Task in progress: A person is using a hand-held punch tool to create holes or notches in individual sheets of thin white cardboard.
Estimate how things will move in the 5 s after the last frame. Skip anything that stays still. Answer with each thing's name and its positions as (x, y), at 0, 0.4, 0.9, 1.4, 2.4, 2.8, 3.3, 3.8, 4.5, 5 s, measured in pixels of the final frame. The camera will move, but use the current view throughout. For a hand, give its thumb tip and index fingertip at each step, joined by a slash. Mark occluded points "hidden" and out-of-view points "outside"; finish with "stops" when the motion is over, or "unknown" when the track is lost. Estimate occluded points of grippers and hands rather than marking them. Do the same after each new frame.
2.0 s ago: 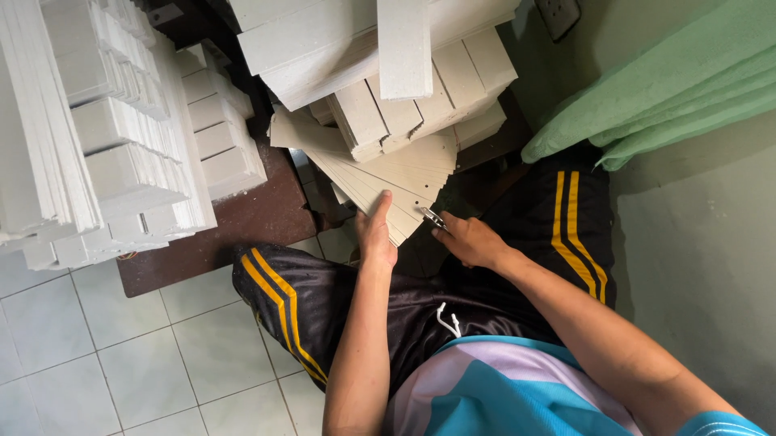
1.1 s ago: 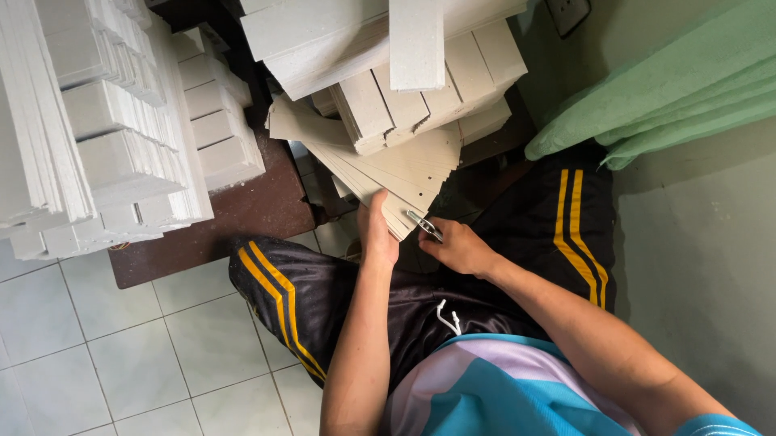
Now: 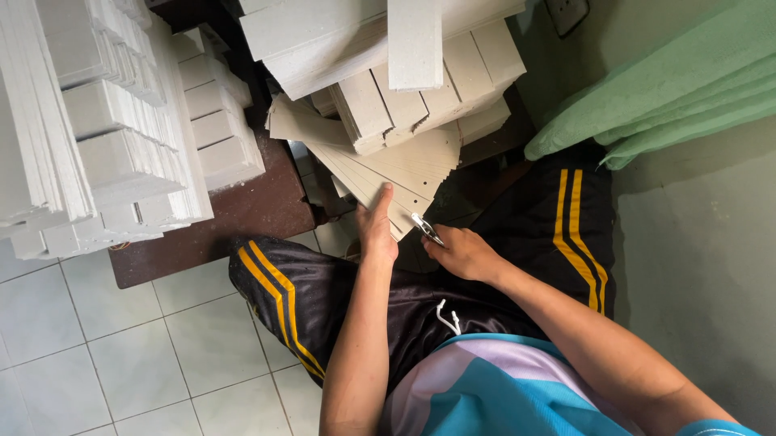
metal hand-held hole punch: (428, 230) (422, 230) (427, 222) (434, 217) (429, 222) (427, 222) (432, 211) (444, 219) (436, 222) (424, 225)
left hand: (390, 188)/(375, 188) (391, 187)/(375, 188) (391, 184)/(379, 179) (376, 179)/(375, 179) (377, 190)/(373, 184) (380, 189)/(376, 184) (387, 183)/(379, 185) (367, 184)/(374, 182) (376, 195)/(370, 193) (381, 191)/(372, 190)
right hand: (427, 245)/(435, 254) (415, 245)/(418, 245) (422, 239)/(426, 233) (436, 234)/(446, 237) (428, 235)/(442, 243) (421, 244)/(430, 238) (438, 227)/(450, 221) (445, 233)/(452, 232) (438, 234)/(449, 241) (418, 244)/(428, 241)

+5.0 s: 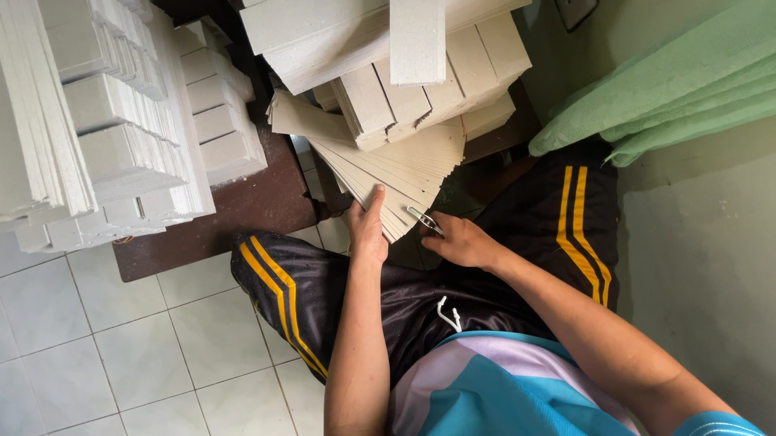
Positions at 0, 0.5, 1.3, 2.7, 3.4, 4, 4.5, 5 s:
right hand: (421, 240)/(431, 237) (432, 230)/(437, 225) (432, 242)/(440, 249) (433, 240)/(444, 239) (416, 246)/(419, 244) (434, 233)/(440, 237) (440, 237)/(453, 238) (434, 243)/(444, 247)

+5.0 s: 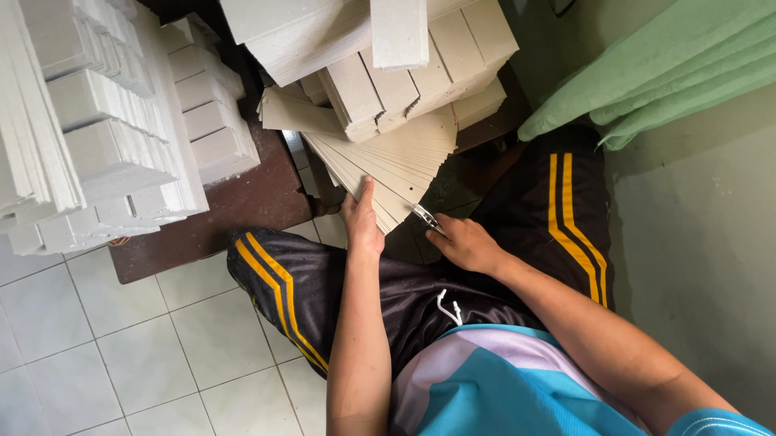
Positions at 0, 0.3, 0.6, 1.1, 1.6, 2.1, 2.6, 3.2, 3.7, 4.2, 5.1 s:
right hand: (429, 233)/(440, 237) (417, 230)/(427, 234) (414, 233)/(419, 229) (429, 222)/(438, 210) (425, 222)/(428, 217) (421, 231)/(433, 238) (430, 228)/(442, 235) (412, 234)/(415, 231) (427, 224)/(434, 209) (421, 235)/(434, 237) (419, 228)/(422, 222)

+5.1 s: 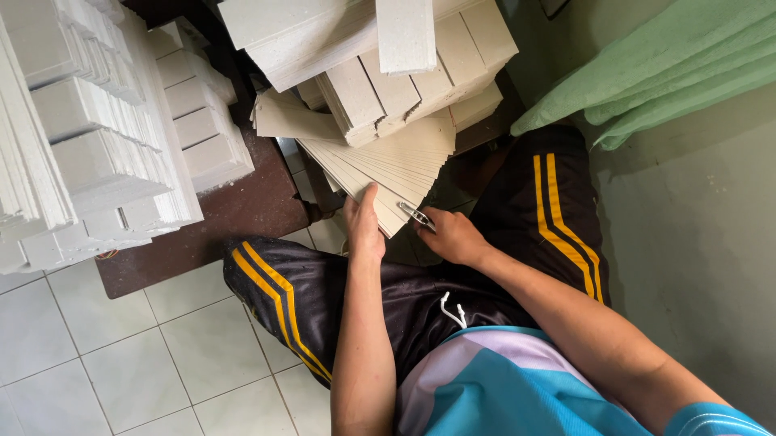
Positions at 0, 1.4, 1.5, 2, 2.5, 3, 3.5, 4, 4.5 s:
right hand: (419, 232)/(421, 225) (413, 242)/(410, 239) (414, 241)/(413, 238) (429, 233)/(435, 235) (433, 232)/(444, 232) (426, 240)/(435, 242) (414, 237)/(426, 242) (410, 239)/(414, 238) (424, 228)/(431, 219)

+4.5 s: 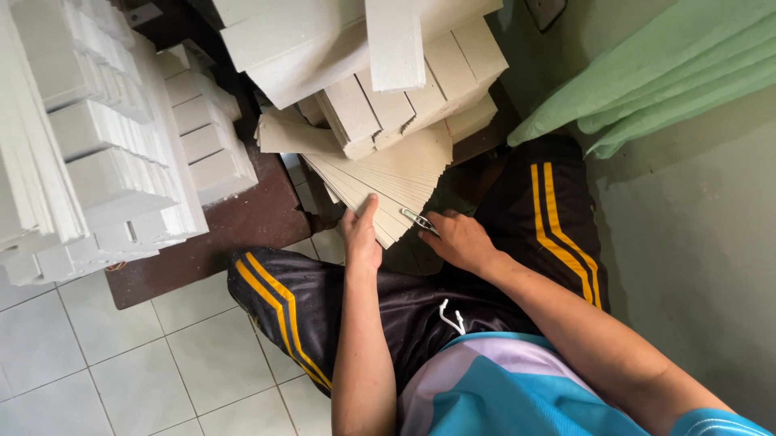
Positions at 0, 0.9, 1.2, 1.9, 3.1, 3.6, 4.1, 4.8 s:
right hand: (424, 237)/(431, 228) (411, 245)/(422, 251) (408, 253)/(411, 250) (423, 235)/(430, 228) (415, 244)/(418, 239) (421, 243)/(433, 242) (422, 245)/(433, 250) (408, 253)/(410, 250)

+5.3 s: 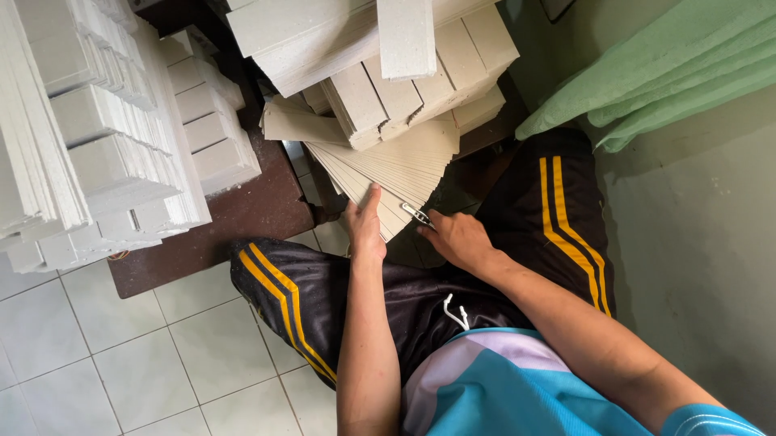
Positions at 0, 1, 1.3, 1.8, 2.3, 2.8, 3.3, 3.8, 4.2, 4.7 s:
metal hand-held hole punch: (420, 216) (414, 231) (410, 227) (416, 222) (418, 218) (417, 230) (407, 230) (413, 224) (417, 218) (409, 232)
right hand: (424, 232)/(434, 225) (411, 246)/(422, 250) (407, 244)/(413, 246) (417, 242)/(416, 236) (421, 235)/(423, 231) (417, 245)/(430, 250) (405, 243)/(419, 250) (411, 241)/(415, 234) (419, 232)/(424, 230) (407, 247)/(420, 251)

